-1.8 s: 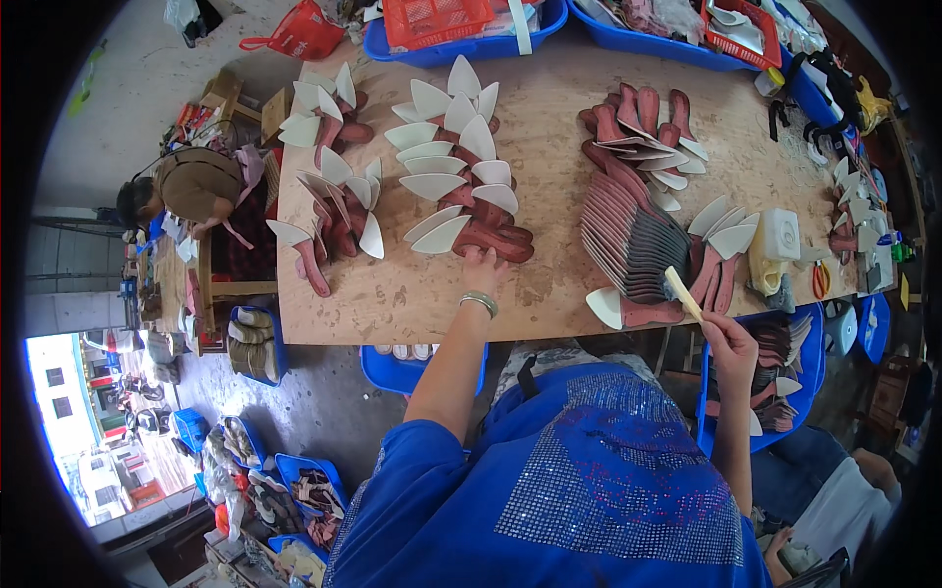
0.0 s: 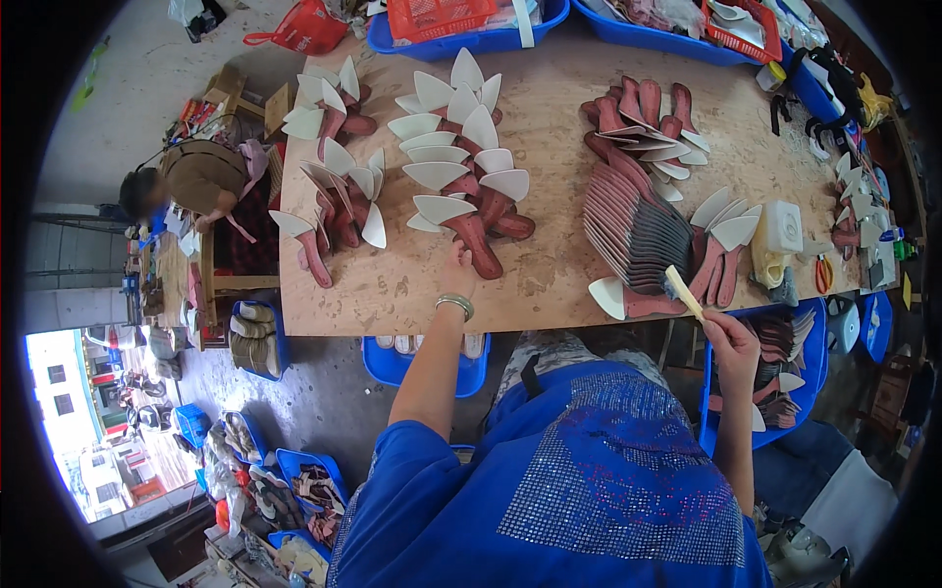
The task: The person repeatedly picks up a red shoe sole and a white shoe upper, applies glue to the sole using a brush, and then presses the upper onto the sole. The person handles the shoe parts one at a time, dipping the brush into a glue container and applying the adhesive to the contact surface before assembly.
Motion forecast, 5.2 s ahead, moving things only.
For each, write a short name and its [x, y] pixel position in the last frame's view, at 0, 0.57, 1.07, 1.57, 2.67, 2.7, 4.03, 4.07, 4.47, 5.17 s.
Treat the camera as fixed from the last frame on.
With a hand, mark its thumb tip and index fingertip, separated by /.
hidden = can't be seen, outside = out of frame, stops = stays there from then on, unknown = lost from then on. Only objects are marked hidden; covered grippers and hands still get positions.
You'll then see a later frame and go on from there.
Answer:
glue brush with pale handle: hidden [682, 300] [681, 304] [679, 305] [685, 307] [685, 307] [735, 301] [750, 297] [805, 311] [820, 290]
left hand: [467, 252]/[462, 243] [464, 248]/[462, 236] [467, 246]/[465, 233] [466, 248]/[465, 236] [480, 249]/[470, 240] [481, 249]/[470, 241] [483, 239]/[471, 240] [487, 245]/[475, 246] [688, 288]/[684, 263] [712, 275]/[690, 244]

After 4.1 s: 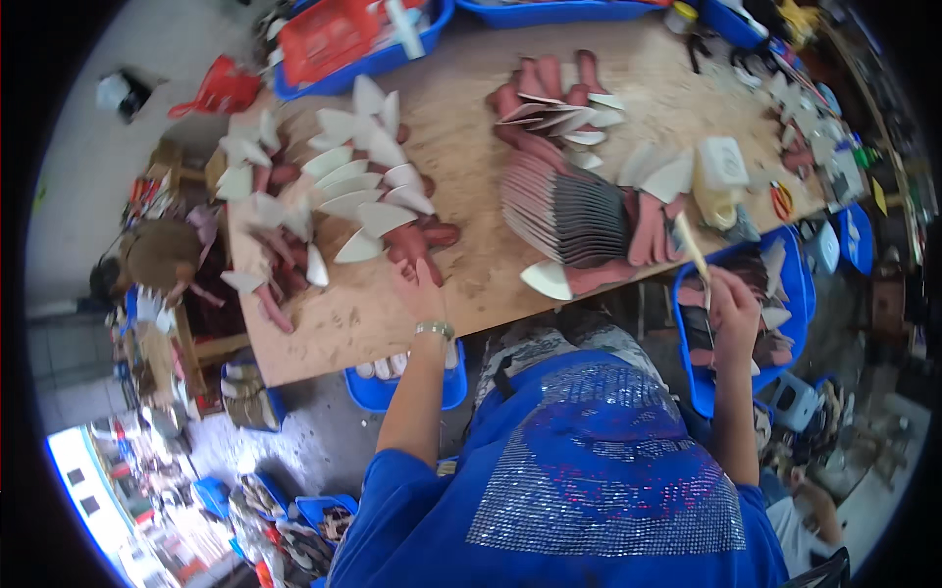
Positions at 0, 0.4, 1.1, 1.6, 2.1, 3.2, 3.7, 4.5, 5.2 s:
glue brush with pale handle: [693, 247] [764, 247] [779, 221] [753, 225] [727, 217] [733, 220] [740, 221] [745, 224] [742, 213]
red sole with white toe: [652, 203] [652, 203] [653, 199] [631, 238] [656, 257] [657, 234] [635, 196] stops
left hand: [420, 258]/[410, 261] [628, 253]/[619, 229] [656, 234]/[626, 208] [635, 270]/[632, 259] [648, 291]/[653, 296] [659, 264]/[658, 264] [629, 207]/[620, 186] [499, 105]/[511, 90] [506, 120]/[522, 114]
right hand: [716, 280]/[709, 271] [773, 281]/[766, 268] [790, 248]/[783, 238] [768, 245]/[765, 242] [737, 225]/[735, 223] [743, 242]/[739, 237] [752, 244]/[747, 238] [755, 249]/[748, 244] [751, 239]/[744, 232]

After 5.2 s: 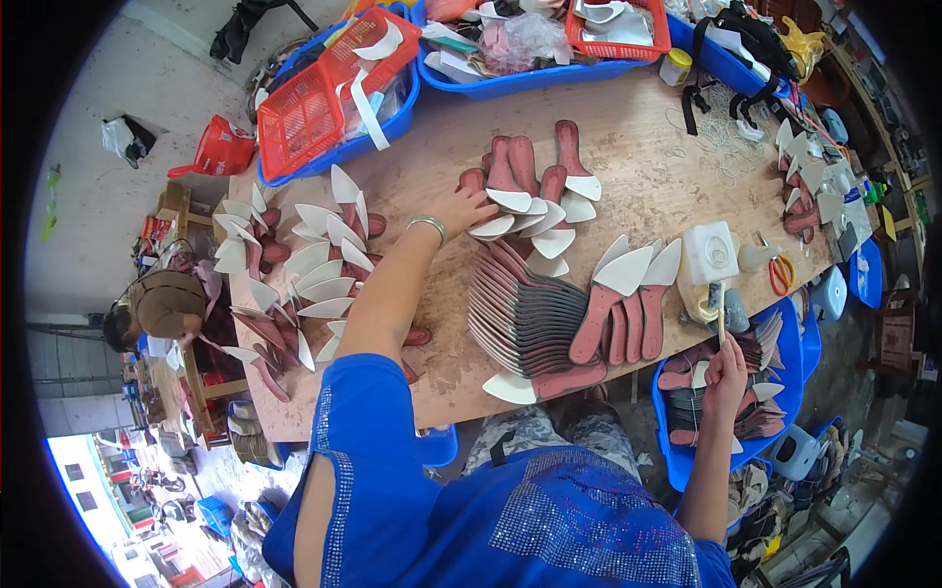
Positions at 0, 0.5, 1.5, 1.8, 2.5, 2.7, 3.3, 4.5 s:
glue brush with pale handle: [721, 312] [736, 322] [741, 276] [750, 293] [738, 299] [724, 258] [553, 125] [599, 301]
red sole with white toe: [480, 210] [443, 164] [489, 237] [516, 177] [537, 232] [518, 243] [497, 286] [545, 332]
left hand: [472, 217]/[490, 208] [449, 192]/[421, 176] [529, 285]/[517, 261] [487, 235]/[468, 190] [549, 253]/[549, 227] [538, 272]/[530, 238] [515, 322]/[515, 286] [549, 371]/[569, 376]
right hand: [728, 342]/[723, 331] [741, 353]/[737, 341] [750, 303]/[742, 285] [762, 324]/[756, 309] [745, 333]/[741, 315] [713, 297]/[707, 276] [534, 157]/[534, 159] [632, 346]/[626, 321]

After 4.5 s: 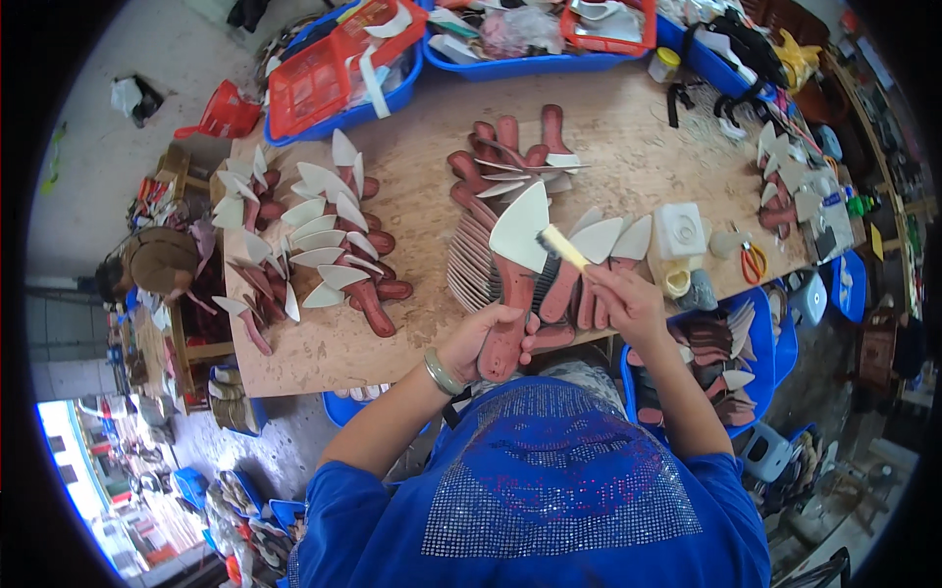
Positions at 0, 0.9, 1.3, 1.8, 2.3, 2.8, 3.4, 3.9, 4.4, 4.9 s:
glue brush with pale handle: [564, 248] [602, 306] [714, 282] [680, 279] [683, 313] [652, 285] [624, 286] [611, 288] [549, 293] [535, 307]
red sole with white toe: [514, 273] [576, 341] [572, 336] [592, 336] [595, 321] [582, 321] [565, 330] [533, 332] [393, 371] [359, 344]
left hand: [515, 309]/[534, 316] [560, 360]/[582, 356] [550, 345]/[575, 349] [557, 371]/[535, 333] [567, 355]/[546, 324] [551, 354]/[531, 325] [526, 362]/[512, 342] [505, 371]/[482, 353] [417, 394]/[402, 389] [370, 349]/[367, 348]
right hand: [593, 293]/[587, 267] [628, 341]/[630, 327] [719, 309]/[721, 302] [687, 289]/[687, 287] [693, 328]/[695, 327] [669, 316]/[670, 303] [648, 314]/[649, 308] [634, 307]/[634, 302] [578, 303]/[578, 293] [564, 325]/[561, 314]

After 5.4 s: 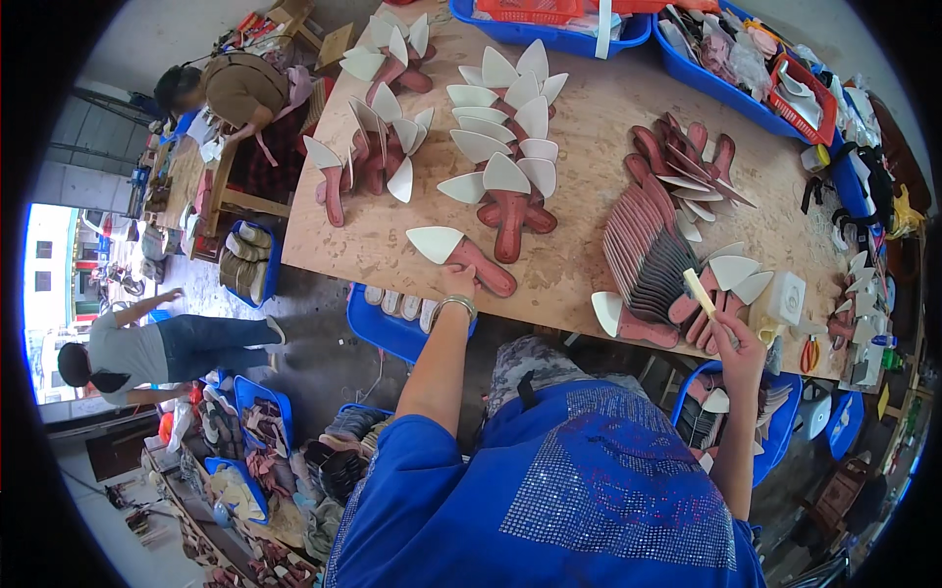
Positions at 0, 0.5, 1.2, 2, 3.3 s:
glue brush with pale handle: [701, 295] [713, 300] [722, 307] [725, 312] [719, 315]
red sole with white toe: [509, 201] [512, 198] [506, 202] [507, 199] [489, 254]
left hand: [472, 263]/[463, 264] [531, 236]/[496, 222] [525, 235]/[501, 224] [524, 233]/[498, 209] [485, 289]/[467, 254]
right hand: [718, 326]/[719, 314] [728, 333]/[730, 321] [736, 342]/[739, 330] stops

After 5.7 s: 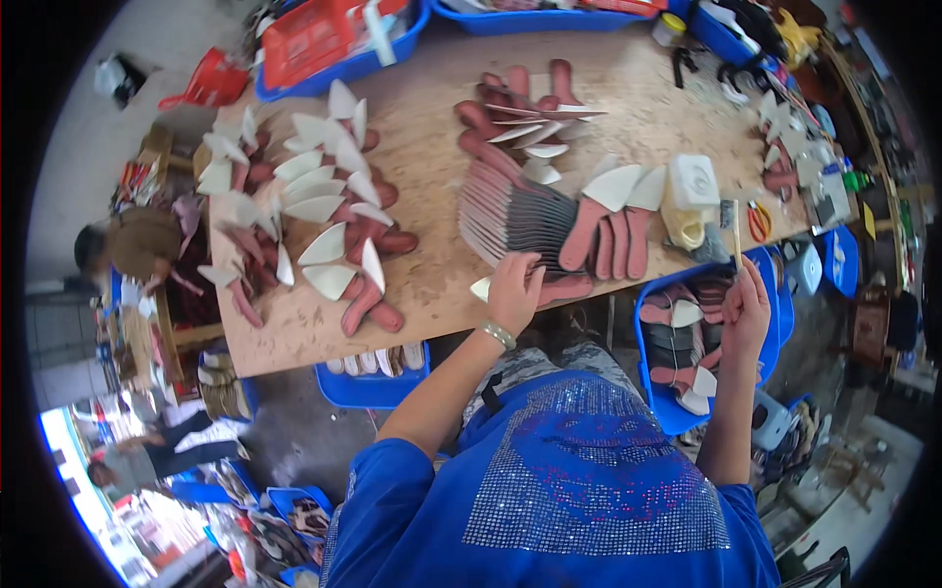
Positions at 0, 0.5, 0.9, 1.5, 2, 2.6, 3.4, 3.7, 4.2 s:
glue brush with pale handle: [734, 235] [747, 275] [723, 288] [694, 241] [698, 265] [674, 220] [649, 209] [668, 218] [708, 258]
red sole with white toe: hidden hidden [512, 120] [580, 195] [628, 244] [618, 253] [588, 247] [587, 246] [598, 240]
left hand: [542, 271]/[536, 259] [524, 106]/[528, 94] [518, 115]/[525, 110] [583, 228]/[592, 226] [628, 280]/[634, 279] [616, 289]/[624, 285] [593, 284]/[604, 280] [589, 281]/[601, 274] [578, 284]/[561, 241]
right hand: [744, 274]/[740, 257] [754, 306]/[750, 293] [730, 319]/[729, 311] [703, 250]/[701, 250] [706, 281]/[707, 282] [690, 253]/[689, 241] [669, 247]/[669, 230] [680, 249]/[681, 238] [716, 277]/[717, 275]

